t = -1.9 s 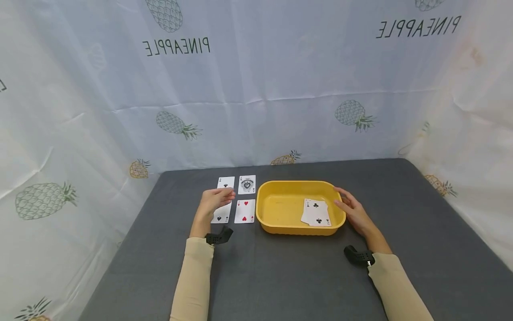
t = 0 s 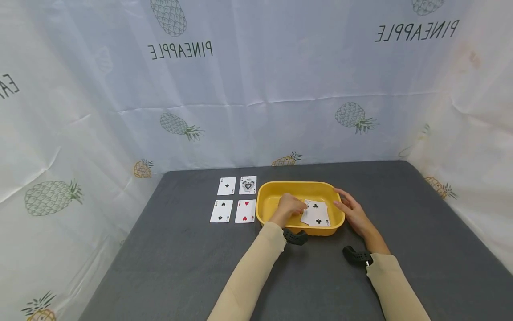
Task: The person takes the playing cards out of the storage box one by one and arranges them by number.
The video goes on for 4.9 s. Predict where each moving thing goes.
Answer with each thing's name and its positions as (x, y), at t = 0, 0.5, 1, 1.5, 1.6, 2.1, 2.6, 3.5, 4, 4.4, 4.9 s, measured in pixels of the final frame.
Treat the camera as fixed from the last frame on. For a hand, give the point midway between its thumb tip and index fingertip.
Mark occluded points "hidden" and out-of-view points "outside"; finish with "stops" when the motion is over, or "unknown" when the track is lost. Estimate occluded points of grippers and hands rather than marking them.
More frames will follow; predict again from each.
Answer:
two of clubs card: (317, 213) (322, 215) (323, 213) (318, 213) (318, 213) (309, 205) (290, 198) (253, 191) (234, 191) (224, 193) (205, 200)
left hand: (306, 209) (314, 212) (318, 213) (312, 209) (312, 208) (303, 202) (282, 194) (243, 190) (222, 190) (214, 192) (194, 199)

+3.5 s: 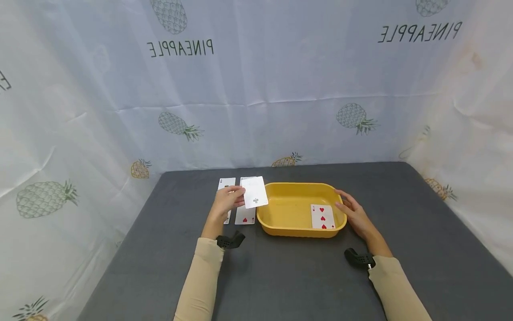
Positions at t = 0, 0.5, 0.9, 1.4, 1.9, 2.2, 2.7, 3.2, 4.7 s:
two of clubs card: (254, 192) (234, 192) (225, 194) (204, 200) (195, 207) (193, 210) (196, 210) stops
left hand: (243, 191) (223, 191) (213, 193) (193, 200) (184, 208) (183, 210) (185, 210) (185, 210) (260, 199)

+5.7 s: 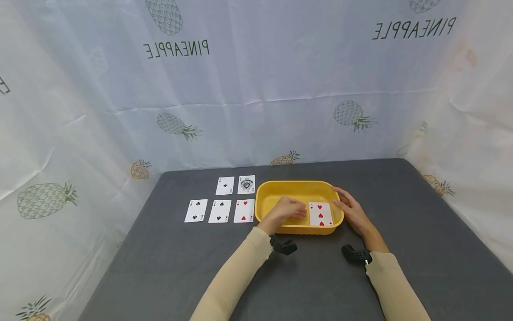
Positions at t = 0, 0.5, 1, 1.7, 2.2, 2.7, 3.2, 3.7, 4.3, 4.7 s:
three of hearts card: (321, 214) (322, 214) (322, 212) (320, 211) (316, 209) (315, 205) (301, 203) (277, 208) (246, 221) (237, 231)
left hand: (307, 208) (314, 210) (317, 213) (312, 210) (310, 207) (308, 202) (294, 200) (269, 206) (238, 221) (228, 232)

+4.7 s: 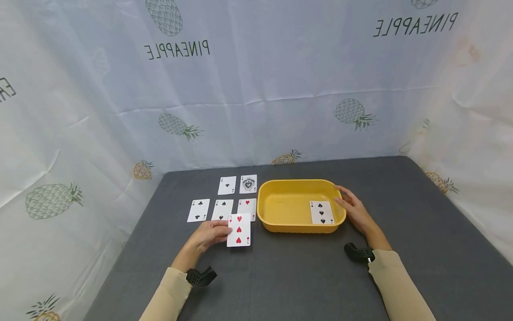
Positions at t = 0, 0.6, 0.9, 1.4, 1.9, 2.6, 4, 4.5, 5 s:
three of hearts card: (239, 230) (242, 243) stops
left hand: (230, 231) (235, 245) (235, 247) (233, 246) (233, 240) (266, 216) (311, 210) (319, 213) (319, 211)

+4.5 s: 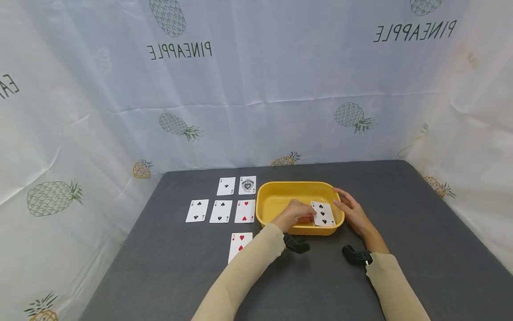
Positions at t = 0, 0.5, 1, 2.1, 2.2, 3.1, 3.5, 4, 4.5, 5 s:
three of spades card: (323, 213) (322, 213) (319, 209) (309, 202) (306, 201) (260, 207) (243, 216) (221, 231) (216, 240) (215, 243)
left hand: (318, 215) (318, 213) (315, 212) (301, 204) (298, 204) (249, 209) (230, 218) (210, 236) (206, 244) (205, 248)

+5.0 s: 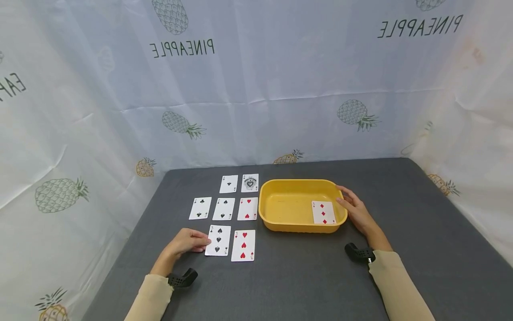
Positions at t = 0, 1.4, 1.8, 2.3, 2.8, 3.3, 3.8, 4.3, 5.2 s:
left hand: (208, 245) (216, 232) (236, 220) (262, 211) (290, 207) (308, 207) (315, 209) (320, 213) (322, 206)

